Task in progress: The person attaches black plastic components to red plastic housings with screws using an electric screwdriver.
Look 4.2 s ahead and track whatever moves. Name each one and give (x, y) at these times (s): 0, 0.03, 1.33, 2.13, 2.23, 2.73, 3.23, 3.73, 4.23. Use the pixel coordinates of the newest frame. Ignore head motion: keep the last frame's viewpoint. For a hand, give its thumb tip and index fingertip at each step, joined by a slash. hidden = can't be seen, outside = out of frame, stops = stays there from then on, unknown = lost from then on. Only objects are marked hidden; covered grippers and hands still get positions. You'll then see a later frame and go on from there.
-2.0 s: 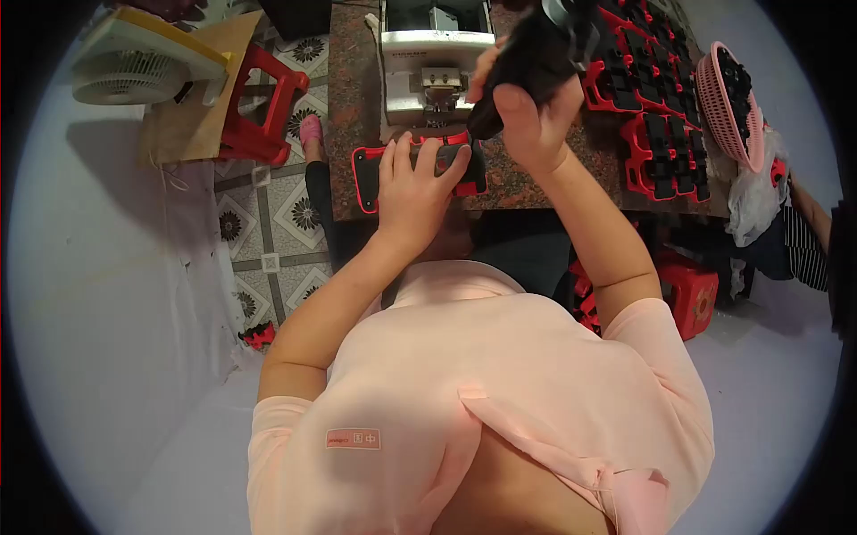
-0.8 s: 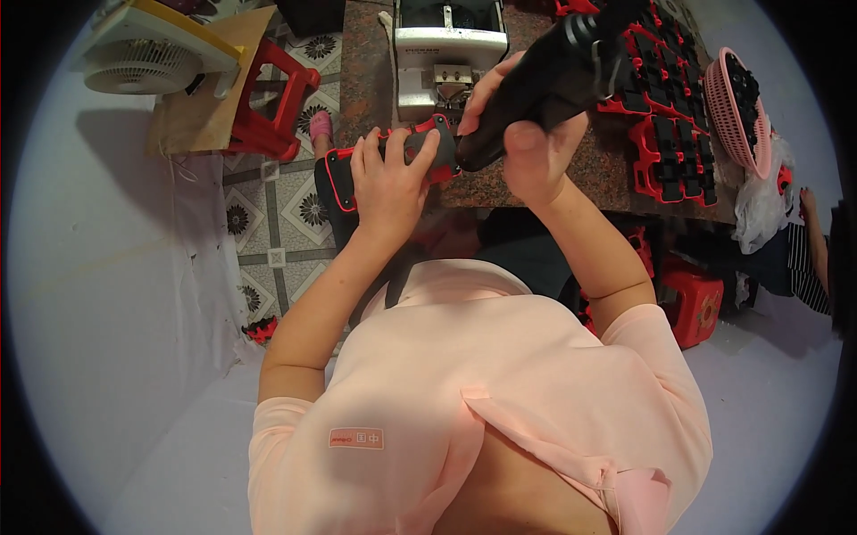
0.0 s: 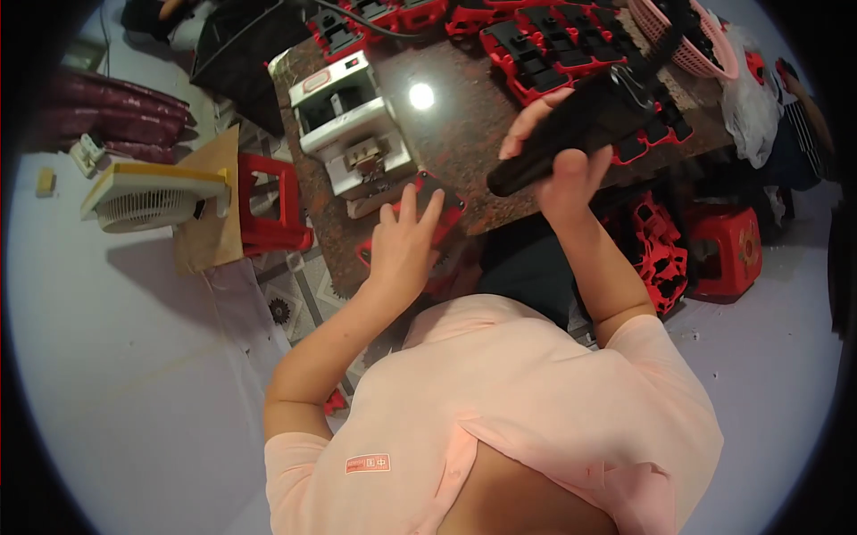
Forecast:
black electric screwdriver: (578, 128) (595, 129) (473, 94) (312, 125) (302, 143) (341, 114) (345, 116) (299, 160) (312, 139)
red housing with black plate: (411, 227) (429, 218) hidden (417, 117) stops
red housing with black plate: (624, 147) (621, 148) (411, 227) (400, 222) (402, 221) stops
left hand: (421, 248)/(437, 192) (439, 244)/(450, 184) (362, 243)/(381, 224) (429, 228)/(430, 195) (430, 225)/(430, 197) (429, 227)/(432, 200) (432, 231)/(436, 201) (433, 217)/(435, 200) (430, 225)/(436, 199)
right hand: (561, 161)/(536, 88) (589, 164)/(561, 89) (446, 122)/(445, 70) (281, 123)/(302, 101) (273, 142)/(292, 117) (316, 145)/(325, 107) (327, 111)/(336, 99) (281, 212)/(283, 157) (298, 165)/(297, 122)

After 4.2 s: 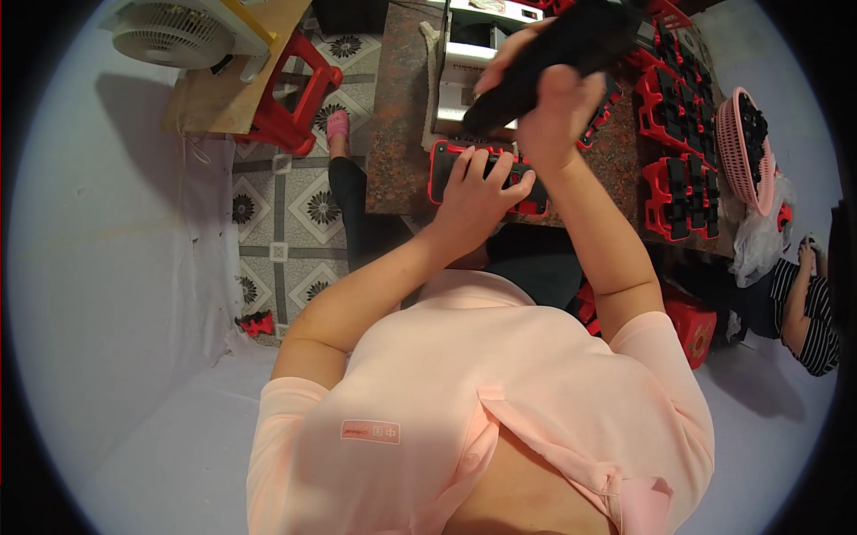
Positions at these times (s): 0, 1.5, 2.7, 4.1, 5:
black electric screwdriver: (552, 62) (483, 126) (604, 85) (615, 93) (568, 80)
red housing with black plate: (489, 179) hidden (438, 174) stops
left hand: (502, 193)/(529, 174) (475, 166)/(501, 154) (451, 193)/(477, 161) (493, 196)/(484, 143) (494, 196)/(484, 146)
right hand: (543, 75)/(521, 30) (412, 203)/(427, 109) (583, 98)/(574, 50) (632, 83)/(601, 57) (505, 103)/(537, 61)

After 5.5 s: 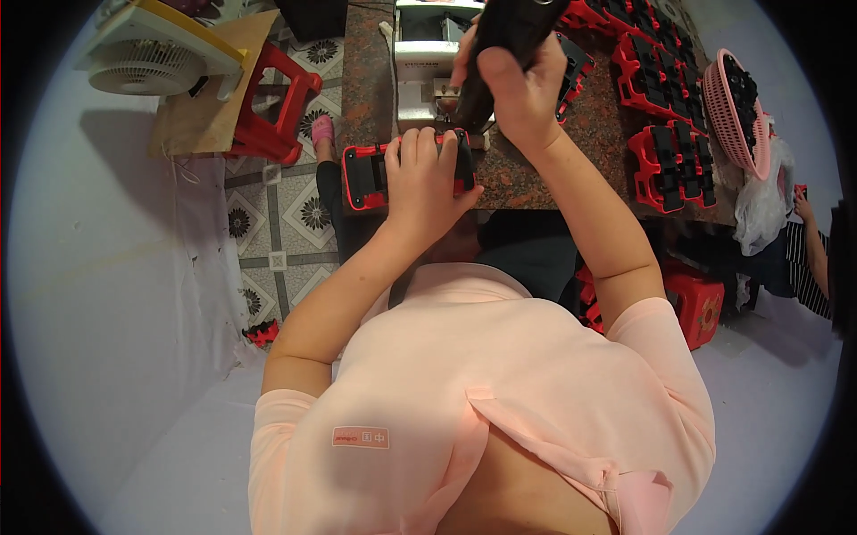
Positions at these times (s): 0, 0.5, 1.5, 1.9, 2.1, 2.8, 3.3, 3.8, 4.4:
black electric screwdriver: (502, 48) (473, 40) (492, 89) (715, 172) (755, 252) (750, 273) (535, 49) (522, 48) (480, 31)
red housing with black plate: (408, 170) (384, 179) (393, 177) (526, 199) (581, 144) (597, 129) stops
red housing with black plate: (659, 167) (659, 167) (659, 167) (659, 167) (659, 167) (639, 215) (452, 210) (452, 168) (456, 166)
left hand: (471, 187)/(453, 132) (419, 197)/(421, 138) (430, 186)/(436, 136) (526, 213)/(561, 181) (583, 163)/(611, 143) (577, 237)/(599, 233) (385, 197)/(407, 189) (402, 176)/(417, 165) (471, 188)/(492, 161)
right hand: (473, 62)/(485, 24) (452, 16)/(463, 10) (426, 151)/(454, 70) (721, 201)/(700, 123) (764, 288)/(764, 214) (761, 327)/(774, 238) (476, 67)/(518, 27) (456, 60)/(497, 21) (461, 4)/outside

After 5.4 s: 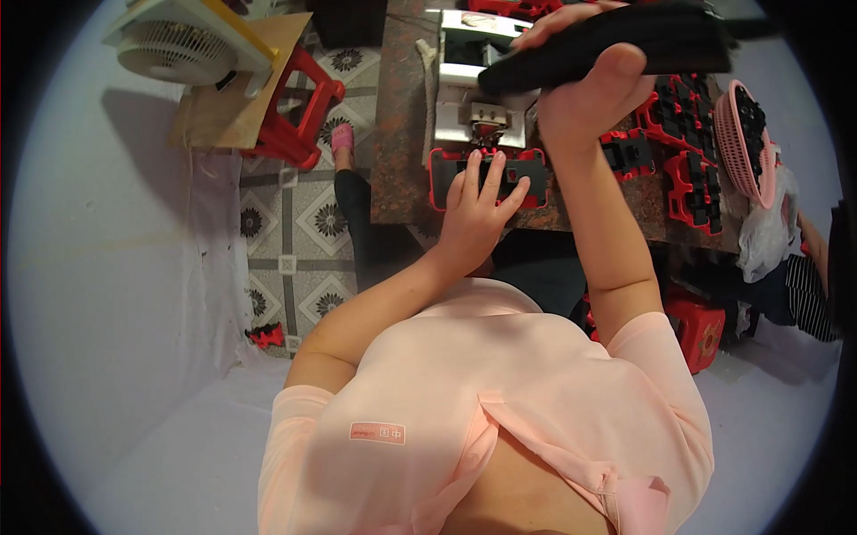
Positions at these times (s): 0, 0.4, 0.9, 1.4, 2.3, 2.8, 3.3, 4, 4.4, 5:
black electric screwdriver: (609, 45) (612, 43) (542, 83) (537, 87) (471, 84) (530, 83) (526, 75) (520, 71) (517, 61) (553, 75)
red housing with black plate: (487, 179) (487, 184) (485, 191) (482, 194) (479, 192) (485, 190) (487, 180) (491, 162) (495, 168) (492, 179)
left hand: (496, 201)/(519, 183) (492, 206)/(516, 185) (497, 215)/(518, 192) (498, 208)/(518, 193) (498, 207)/(513, 190) (497, 209)/(521, 189) (498, 202)/(524, 181) (507, 181)/(527, 166) (500, 182)/(527, 161) (494, 193)/(523, 169)
right hand: (619, 42)/(589, 1) (565, 18)/(583, 13) (501, 88)/(514, 62) (496, 92)/(500, 61) (439, 118)/(442, 62) (493, 83)/(499, 63) (490, 87)/(498, 53) (469, 89)/(484, 58) (469, 61)/(493, 42) (493, 72)/(528, 50)

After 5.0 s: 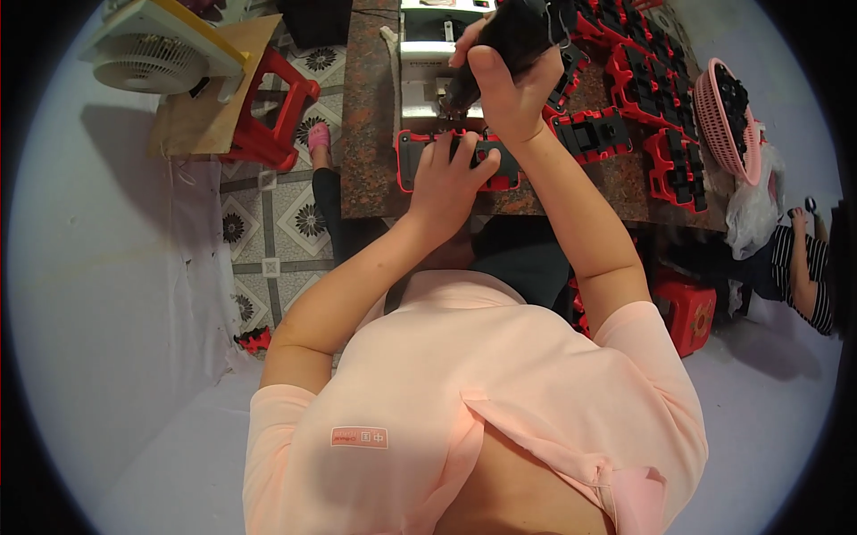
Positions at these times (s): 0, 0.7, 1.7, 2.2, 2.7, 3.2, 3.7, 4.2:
black electric screwdriver: (509, 48) (480, 81) (448, 104) (444, 100) (530, 149) (626, 171) (652, 164) (624, 139)
red housing with black plate: (457, 162) (443, 164) (444, 164) (447, 158) (417, 169) (438, 171) (443, 160) (430, 163)
left hand: (466, 178)/(493, 152) (479, 166)/(480, 135) (497, 184)/(488, 141) (475, 161)/(467, 121) (470, 160)/(457, 124) (453, 181)/(464, 144) stops
right hand: (445, 50)/(482, 26) (473, 93)/(443, 45) (399, 154)/(404, 88) (376, 161)/(395, 90) (467, 181)/(499, 111) (607, 191)/(619, 139) (646, 179)/(649, 142) (634, 157)/(598, 127)

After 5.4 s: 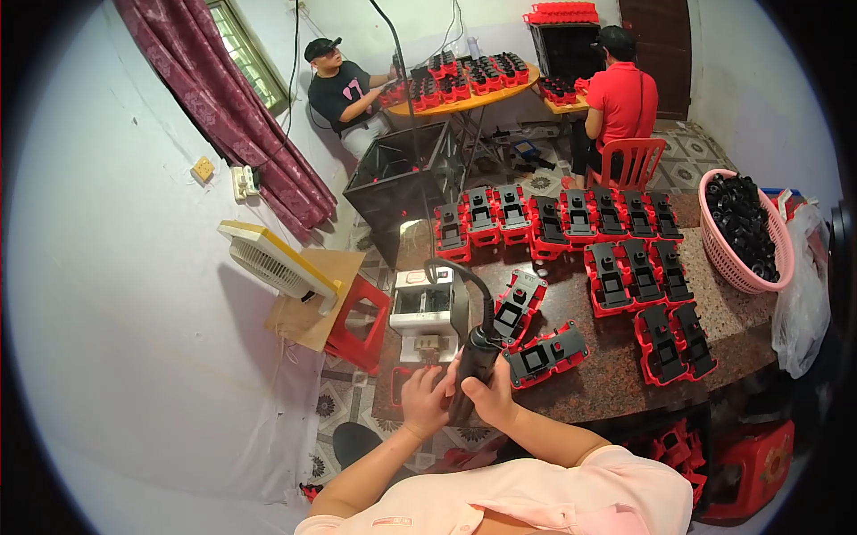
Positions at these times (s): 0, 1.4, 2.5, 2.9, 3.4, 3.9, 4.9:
black electric screwdriver: (474, 369) (418, 326) (400, 331) (404, 330) (410, 326) (402, 321) (399, 360)
red housing with black plate: (426, 388) (413, 393) (405, 393) stops
left hand: (455, 396)/(451, 372) (433, 409)/(431, 382) (423, 406)/(422, 379) (425, 407)/(424, 379) (424, 407)/(422, 379) (420, 405)/(415, 375) (421, 404)/(416, 374)
right hand: (458, 381)/(459, 357) (392, 330)/(409, 311) (376, 337)/(392, 315) (380, 337)/(394, 315) (387, 330)/(398, 313) (384, 320)/(399, 308) (375, 373)/(395, 342)

